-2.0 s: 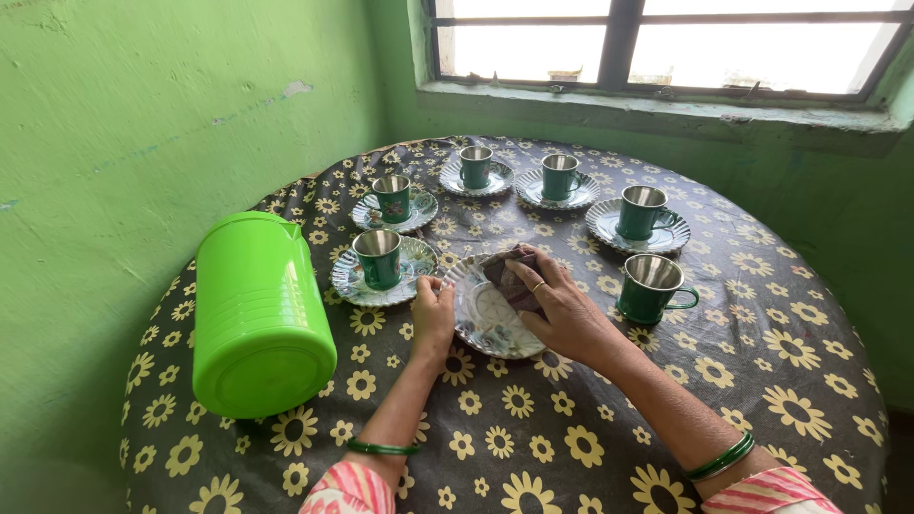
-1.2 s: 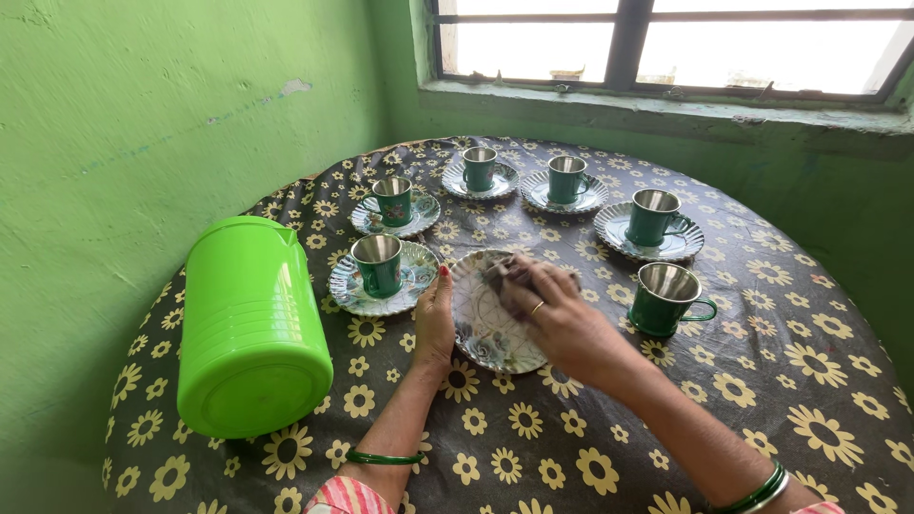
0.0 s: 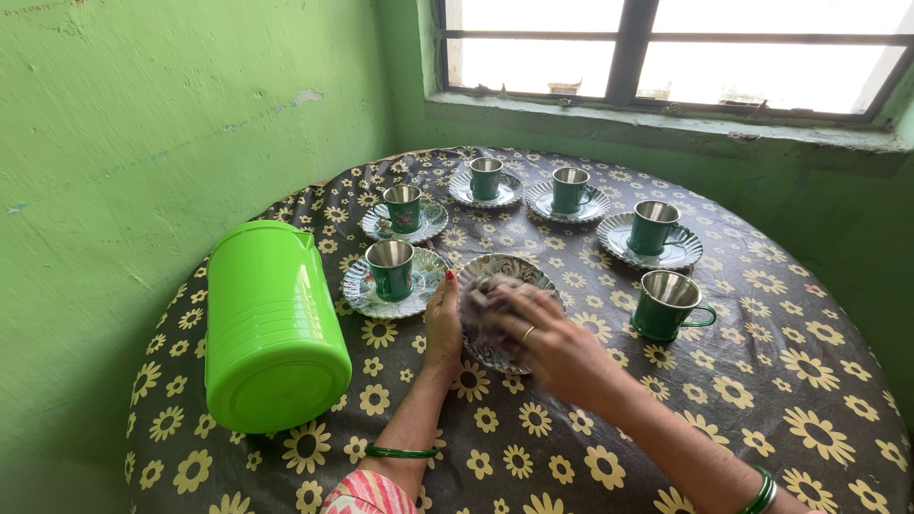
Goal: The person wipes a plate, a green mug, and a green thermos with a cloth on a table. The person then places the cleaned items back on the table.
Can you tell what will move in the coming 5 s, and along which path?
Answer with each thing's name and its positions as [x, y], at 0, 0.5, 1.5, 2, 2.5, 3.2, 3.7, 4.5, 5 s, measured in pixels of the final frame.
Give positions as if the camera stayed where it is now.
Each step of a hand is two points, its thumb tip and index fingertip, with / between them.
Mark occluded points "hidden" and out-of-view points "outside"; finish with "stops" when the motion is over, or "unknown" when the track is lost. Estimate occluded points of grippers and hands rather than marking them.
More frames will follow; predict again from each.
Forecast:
brown cloth: [490, 310] [519, 290] [531, 284] [504, 327] [488, 328] [492, 314] [488, 316] [531, 296] [499, 331]
right hand: [505, 349]/[489, 314] [521, 333]/[507, 300] [537, 319]/[527, 287] [517, 354]/[511, 331] [499, 376]/[482, 340] [503, 359]/[487, 321] [501, 374]/[480, 329] [530, 343]/[523, 302] [514, 366]/[505, 345]

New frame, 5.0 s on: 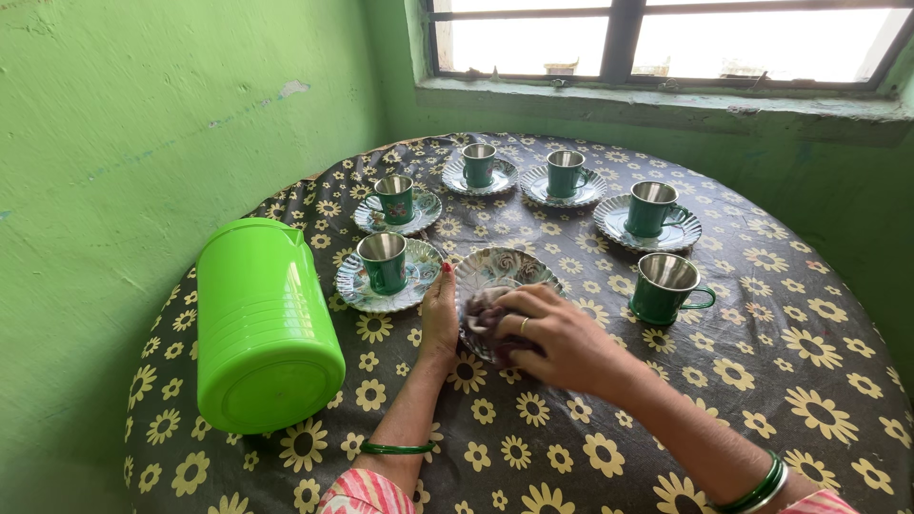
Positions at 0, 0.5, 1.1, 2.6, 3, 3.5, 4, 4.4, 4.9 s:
brown cloth: [496, 321] [485, 319] [483, 317] [519, 318] [483, 317] [519, 295] [529, 284] [482, 311] [529, 288]
left hand: [443, 271]/[455, 271] [446, 266]/[472, 273] [445, 269]/[475, 267] [451, 268]/[470, 270] [448, 268]/[472, 275] [452, 271]/[470, 269] [452, 269]/[468, 269] [449, 263]/[479, 274] [467, 269]/[476, 264]
right hand: [511, 356]/[502, 335] [498, 370]/[482, 334] [498, 369]/[472, 326] [538, 355]/[522, 330] [501, 365]/[480, 327] [523, 340]/[503, 296] [544, 329]/[519, 283] [502, 350]/[471, 310] [539, 325]/[523, 285]

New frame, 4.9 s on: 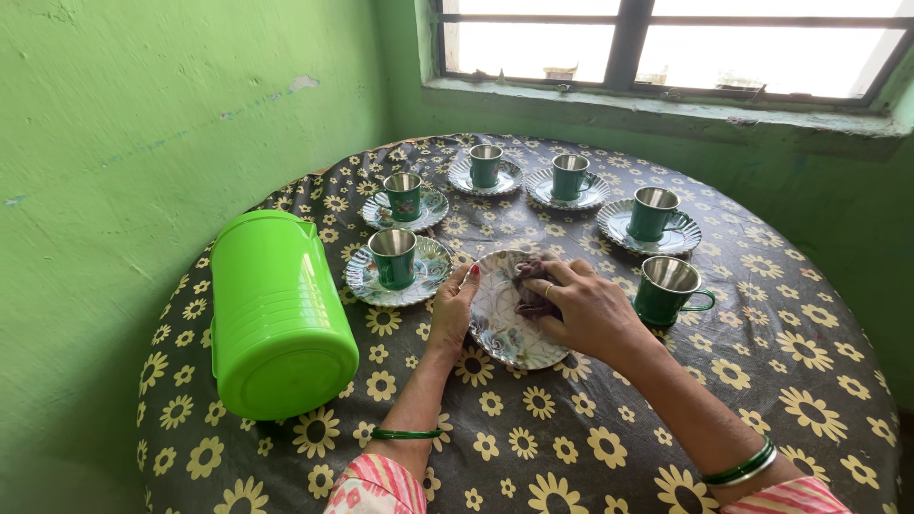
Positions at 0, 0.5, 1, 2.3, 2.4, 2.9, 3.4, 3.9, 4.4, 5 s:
brown cloth: [537, 287] [494, 322] [515, 299] [508, 292] [493, 301] [522, 303] [538, 291] [513, 303] [497, 314] [496, 308]
right hand: [546, 323]/[530, 284] [509, 366]/[489, 329] [525, 343]/[509, 304] [514, 336]/[501, 295] [507, 352]/[487, 304] [526, 344]/[514, 301] [538, 329]/[527, 291] [522, 342]/[501, 300] [500, 357]/[487, 316] [502, 351]/[484, 310]

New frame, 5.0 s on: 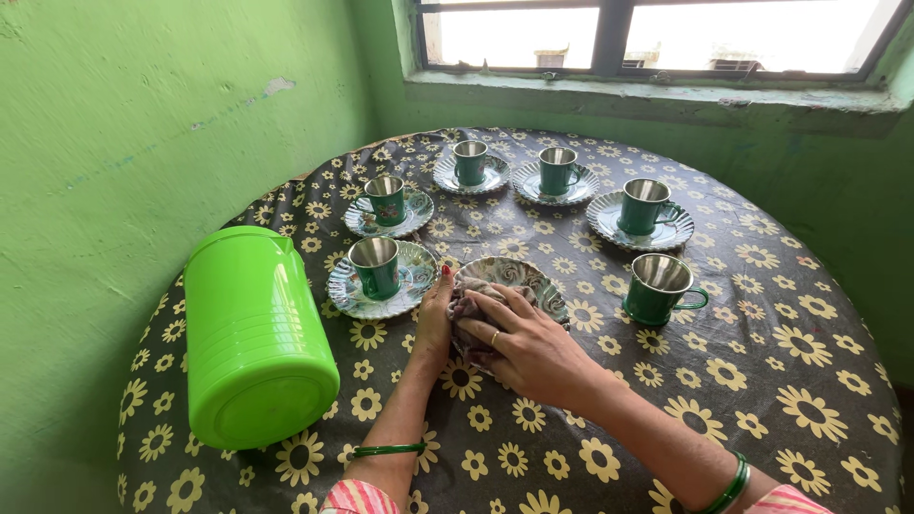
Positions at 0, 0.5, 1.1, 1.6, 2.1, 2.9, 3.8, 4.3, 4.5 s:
brown cloth: [477, 318] [520, 306] [508, 305] [476, 324] [513, 309] [502, 322] [496, 326] [511, 308] [475, 330]
right hand: [486, 363]/[465, 321] [517, 339]/[511, 301] [506, 338]/[498, 301] [477, 354]/[465, 318] [507, 320]/[526, 309] [493, 347]/[516, 329] [488, 350]/[497, 316] [503, 335]/[499, 301] [475, 358]/[469, 329]

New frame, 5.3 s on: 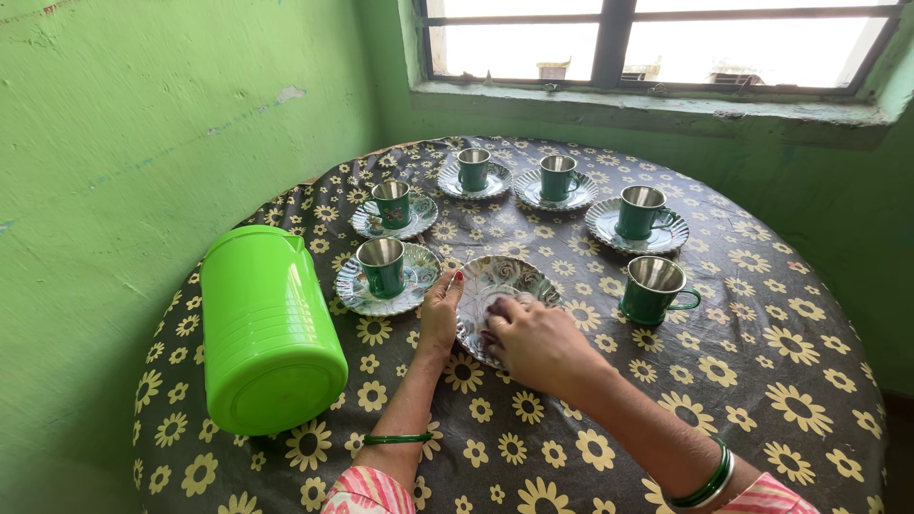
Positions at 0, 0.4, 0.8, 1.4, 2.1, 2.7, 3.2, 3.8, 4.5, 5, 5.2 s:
floral fluted plate: [507, 310] [507, 309] [509, 307] [504, 312] [511, 308] [507, 305] [496, 246] [491, 311] [492, 293] [493, 278] [499, 282]
brown cloth: [496, 327] [506, 297] [477, 314] [509, 294] [526, 291] [530, 295] [582, 236] [480, 311] [498, 277] [489, 259] [496, 268]
left hand: [458, 274]/[463, 269] [456, 275]/[467, 271] [455, 271]/[472, 278] [457, 276]/[466, 273] [530, 317]/[508, 292] [507, 335]/[510, 328] [496, 273]/[495, 267] [460, 292]/[463, 285] [469, 271]/[463, 262] [488, 291]/[475, 242] [491, 308]/[484, 261]
right hand: [488, 352]/[496, 323] [501, 322]/[494, 288] [474, 352]/[468, 321] [502, 316]/[498, 290] [518, 310]/[519, 282] [525, 291]/[526, 271] [598, 217]/[589, 195] [477, 332]/[468, 285] [496, 302]/[486, 259] [496, 297]/[486, 246] [495, 323]/[467, 255]

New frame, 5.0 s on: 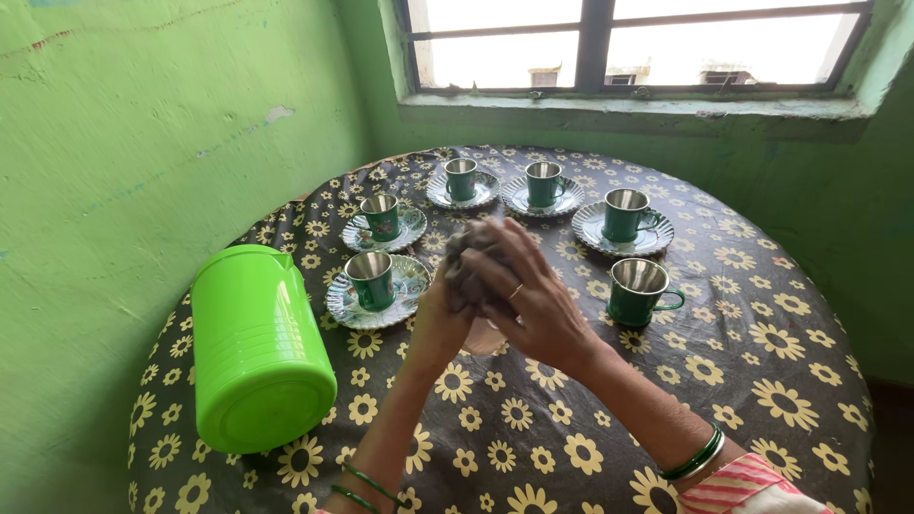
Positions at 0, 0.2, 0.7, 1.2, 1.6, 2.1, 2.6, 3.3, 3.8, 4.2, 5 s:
floral fluted plate: [481, 286] [486, 290] [492, 297] [476, 316] [476, 309] [445, 296] [440, 302] [450, 295] [515, 299] [490, 321] [503, 331]
brown cloth: [473, 268] [480, 277] [551, 279] [495, 291] [536, 298] [457, 328] [454, 330] [459, 327] [552, 288] [551, 265] [478, 323]
left hand: [477, 299]/[462, 251] [479, 316]/[471, 269] [484, 318]/[480, 278] [490, 325]/[491, 291] [479, 317]/[480, 289] [433, 284]/[431, 268] [429, 289]/[424, 273] [435, 287]/[432, 268] [511, 331]/[519, 307] [501, 362]/[522, 337] [447, 327]/[441, 303]
right hand: [482, 305]/[469, 256] [482, 331]/[450, 266] [531, 282]/[531, 229] [490, 326]/[475, 258] [520, 294]/[523, 249] [454, 361]/[444, 286] [450, 357]/[447, 286] [453, 353]/[445, 283] [553, 266]/[556, 249] [541, 263]/[546, 234] [475, 351]/[466, 317]

